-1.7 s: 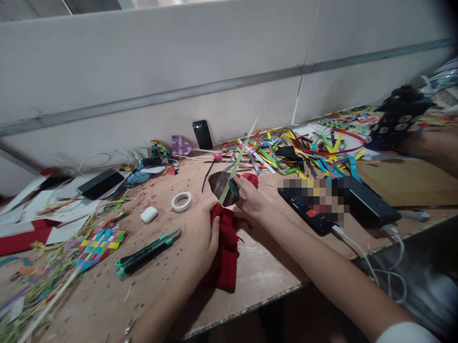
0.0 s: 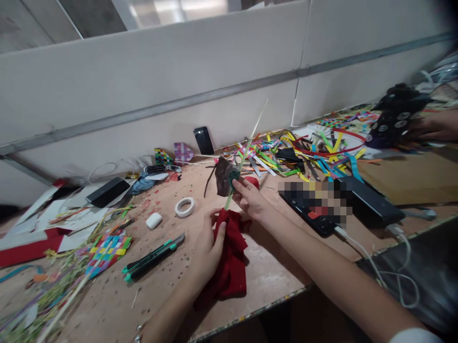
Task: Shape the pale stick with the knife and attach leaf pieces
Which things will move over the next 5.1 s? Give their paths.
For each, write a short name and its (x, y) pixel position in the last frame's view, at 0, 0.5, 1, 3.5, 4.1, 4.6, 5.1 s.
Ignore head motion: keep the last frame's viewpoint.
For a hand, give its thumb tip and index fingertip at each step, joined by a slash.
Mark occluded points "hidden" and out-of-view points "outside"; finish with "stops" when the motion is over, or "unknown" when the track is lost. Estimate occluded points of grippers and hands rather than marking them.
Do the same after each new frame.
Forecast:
pale green bamboo strip: (244, 158) (244, 156) (265, 173) (231, 161) (263, 173) (257, 166) (243, 157)
red cloth: (229, 255) (228, 263) (236, 270) hidden hidden (234, 283) (232, 267)
brown and green sandpaper piece: (226, 177) (225, 180) (268, 151) (213, 197) (259, 157) (251, 159) (220, 189)
left hand: (225, 223)/(224, 213) (224, 220)/(226, 214) (239, 235)/(242, 227) unknown
right hand: (233, 183)/(233, 179) (229, 188)/(230, 186) (270, 155)/(274, 160) (223, 202)/(221, 197) (262, 165)/(265, 163) (254, 167)/(257, 166) (226, 207)/(220, 200)

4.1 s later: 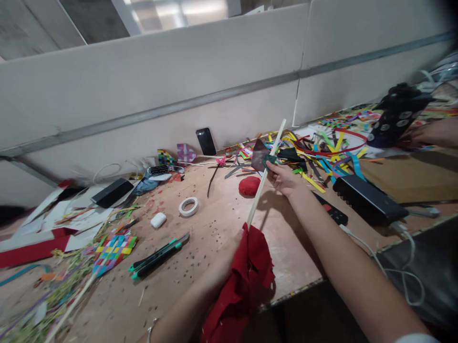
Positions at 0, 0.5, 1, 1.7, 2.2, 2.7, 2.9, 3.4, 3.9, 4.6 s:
pale green bamboo strip: (266, 171) (261, 164) (246, 156) (253, 152) (256, 160) (241, 170) (249, 165) (263, 173) (243, 165) (263, 170)
red cloth: hidden (240, 278) (237, 263) (233, 250) (234, 250) (231, 249) (232, 247) (235, 254) (230, 250) (230, 247)
brown and green sandpaper piece: (262, 156) (254, 158) (225, 188) (234, 176) (237, 173) (222, 189) (226, 187) (263, 160) (220, 191) (263, 157)
right hand: (265, 164)/(268, 162) (257, 165)/(260, 165) (231, 205)/(225, 198) (237, 190)/(236, 183) (238, 186)/(239, 183) (229, 192)/(229, 198) (228, 194)/(231, 195) (264, 166)/(267, 167) (228, 196)/(230, 199) (265, 164)/(267, 167)

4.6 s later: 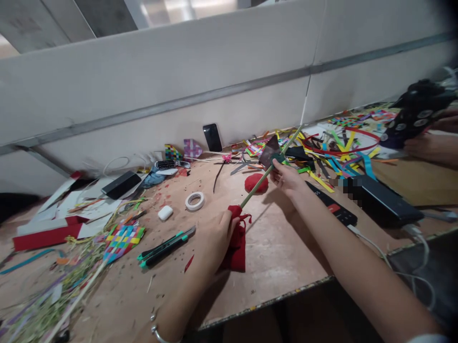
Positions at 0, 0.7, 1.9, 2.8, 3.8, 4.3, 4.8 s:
pale green bamboo strip: (270, 167) (261, 158) (258, 155) (287, 173) (255, 164) (275, 173) (285, 176)
red cloth: (235, 241) (231, 234) (233, 236) (239, 256) (236, 245) (241, 253) (239, 258)
brown and green sandpaper piece: (271, 153) (238, 176) (233, 181) (305, 144) (234, 182) (279, 153) (303, 150)
left hand: (237, 220)/(229, 224) (230, 215)/(226, 208) (231, 213)/(231, 214) (244, 223)/(240, 234) (231, 212)/(229, 218) (242, 220)/(237, 231) (244, 226)/(237, 234)
right hand: (272, 160)/(274, 164) (241, 182)/(241, 185) (236, 185)/(237, 188) (307, 149)/(306, 153) (236, 187)/(238, 191) (279, 157)/(284, 161) (304, 152)/(305, 157)

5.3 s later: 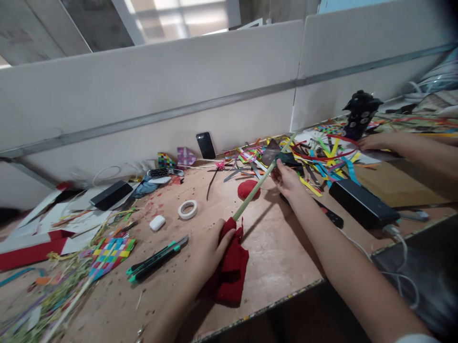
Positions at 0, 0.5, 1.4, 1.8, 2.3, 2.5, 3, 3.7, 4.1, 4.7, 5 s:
pale green bamboo strip: (262, 181) (249, 175) (253, 165) (261, 177) (249, 161) (257, 175) (243, 165) (259, 181) (246, 172) (254, 170) (243, 156)
red cloth: (231, 264) (227, 267) (230, 274) (232, 276) (229, 270) (230, 277) (228, 271) (231, 276) (232, 263) (232, 263) (230, 255)
brown and green sandpaper piece: (273, 154) (247, 162) (241, 177) (265, 159) (226, 193) (253, 168) (222, 193) (265, 160) (227, 190) (241, 178) (226, 194)
left hand: (232, 228)/(229, 237) (228, 224)/(230, 219) (228, 222)/(233, 220) (236, 228)/(236, 223) (230, 222)/(233, 220) (236, 227)/(238, 224) (228, 221)/(232, 218) (236, 228)/(238, 227) (228, 224)/(229, 223) (229, 227)/(229, 230) (224, 221)/(223, 223)
right hand: (275, 160)/(275, 164) (256, 170)/(255, 171) (242, 183)/(239, 182) (267, 163)/(266, 163) (228, 196)/(227, 196) (256, 170)/(253, 172) (225, 196)/(226, 197) (262, 164)/(263, 164) (230, 191)/(230, 192) (241, 184)/(240, 183) (241, 220)/(228, 212)

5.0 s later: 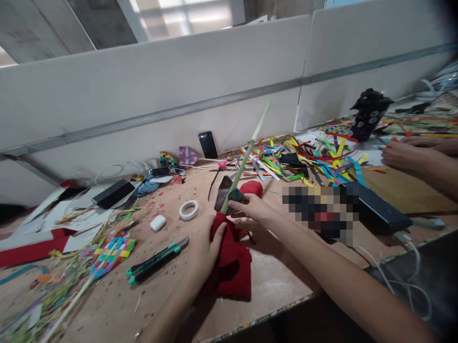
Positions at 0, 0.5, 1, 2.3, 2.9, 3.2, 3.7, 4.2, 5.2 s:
pale green bamboo strip: (246, 157) (254, 161) (251, 165) (259, 177) (245, 188) (257, 191) (246, 189) (246, 184) (252, 185)
red cloth: (231, 259) (231, 261) (231, 258) (211, 270) (195, 274) (193, 279) (195, 278) (199, 276) (203, 277)
brown and green sandpaper piece: (228, 195) (241, 175) (227, 192) (269, 154) (261, 159) (291, 149) (264, 158) (257, 158) (216, 210)
left hand: (225, 223)/(225, 226) (228, 227)/(227, 232) (226, 224)/(223, 231) (217, 232)/(214, 235) (198, 244)/(191, 249) (196, 248)/(194, 248) (196, 245)/(195, 245) (199, 243)/(194, 251) (204, 245)/(200, 248)
right hand: (242, 223)/(229, 215) (240, 189)/(241, 181) (230, 204)/(231, 196) (265, 166)/(269, 165) (260, 168)/(265, 168) (290, 157)/(296, 160) (266, 166)/(270, 166) (259, 171)/(262, 171) (215, 224)/(216, 217)

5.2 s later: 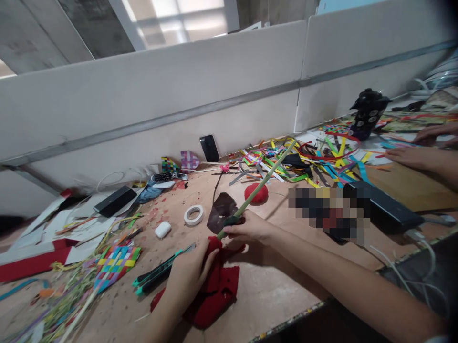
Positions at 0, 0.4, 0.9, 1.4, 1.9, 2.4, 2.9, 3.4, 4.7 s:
pale green bamboo strip: (258, 188) (252, 184) (255, 187) (252, 187) (254, 189) (246, 189) (254, 192) (253, 191) (247, 188)
red cloth: (213, 284) (215, 283) (216, 287) (214, 293) (217, 292) (218, 285) (220, 288) (220, 286) (217, 289)
brown and green sandpaper piece: (224, 213) (224, 205) (263, 166) (225, 208) (262, 162) (220, 215) (263, 162) (263, 160) (231, 201)
left hand: (213, 250)/(209, 253) (210, 249)/(207, 253) (214, 251)/(210, 257) (213, 251)/(213, 243) (213, 251)/(215, 244) (210, 252)/(211, 242) (213, 257)/(214, 248) (213, 257)/(212, 249) (214, 253)/(213, 243)
right hand: (224, 229)/(224, 221) (223, 219)/(227, 216) (261, 176)/(264, 175) (223, 226)/(224, 219) (264, 172)/(264, 172) (221, 232)/(220, 224) (265, 172)/(265, 171) (265, 173)/(266, 174) (232, 211)/(234, 207)

